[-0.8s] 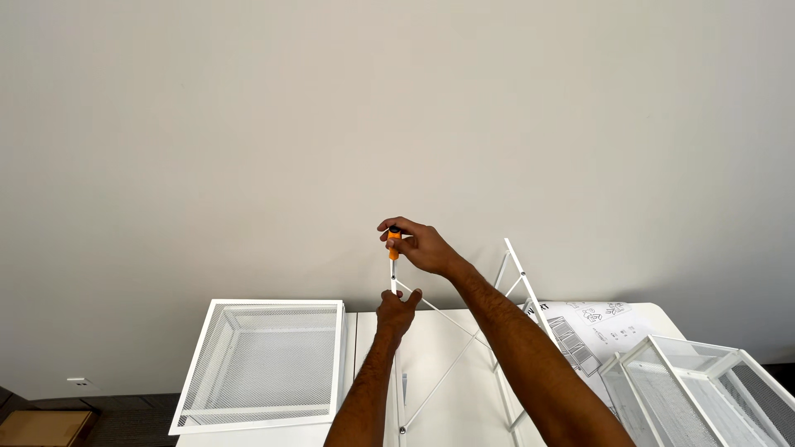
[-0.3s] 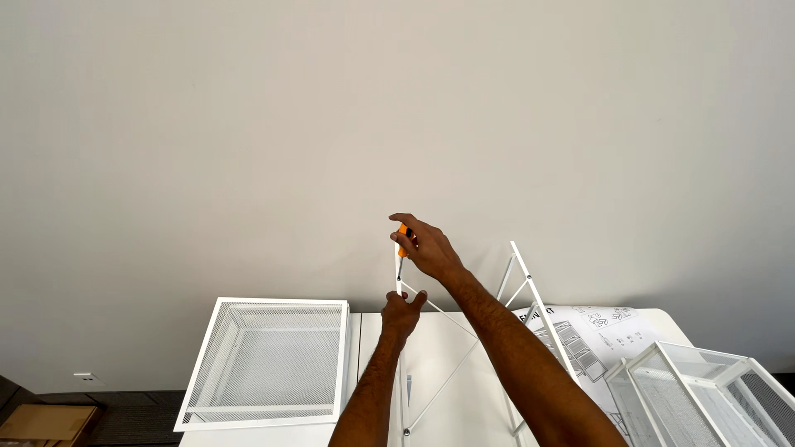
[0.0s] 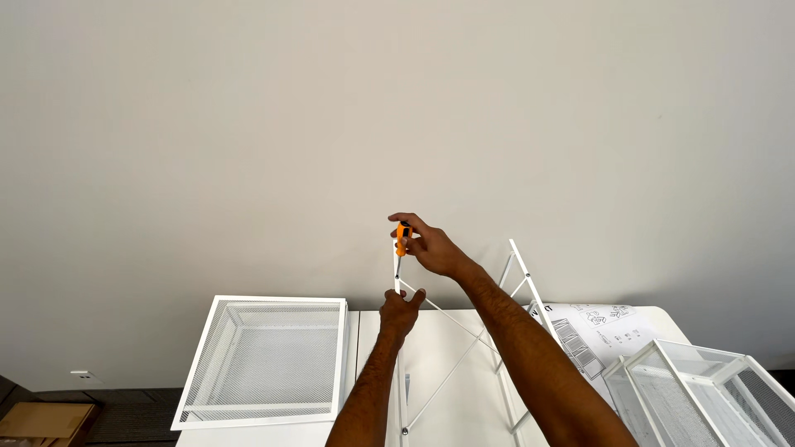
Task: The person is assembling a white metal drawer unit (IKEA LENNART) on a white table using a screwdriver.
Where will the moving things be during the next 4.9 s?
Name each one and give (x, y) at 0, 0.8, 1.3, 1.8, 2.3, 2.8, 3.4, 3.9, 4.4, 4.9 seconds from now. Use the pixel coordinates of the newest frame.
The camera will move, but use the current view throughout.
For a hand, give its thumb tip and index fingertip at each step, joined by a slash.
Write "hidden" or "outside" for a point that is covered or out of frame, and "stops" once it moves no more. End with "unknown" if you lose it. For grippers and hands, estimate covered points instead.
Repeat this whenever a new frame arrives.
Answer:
orange-handled screwdriver: (401, 248) (399, 252) (433, 268) (526, 373) outside outside outside outside outside outside
white metal drawer unit frame with casters: (470, 355) (469, 360) (466, 358) (470, 387) stops
left hand: (421, 291)/(404, 297) (420, 291)/(402, 298) (420, 289)/(400, 296) (390, 345)/(378, 330) (386, 405)/(382, 390) outside outside outside outside (387, 407)/(379, 397)
right hand: (405, 238)/(391, 216) (394, 241)/(393, 222) (439, 257)/(442, 234) (545, 361)/(559, 355) outside outside outside outside outside (595, 407)/(583, 398)

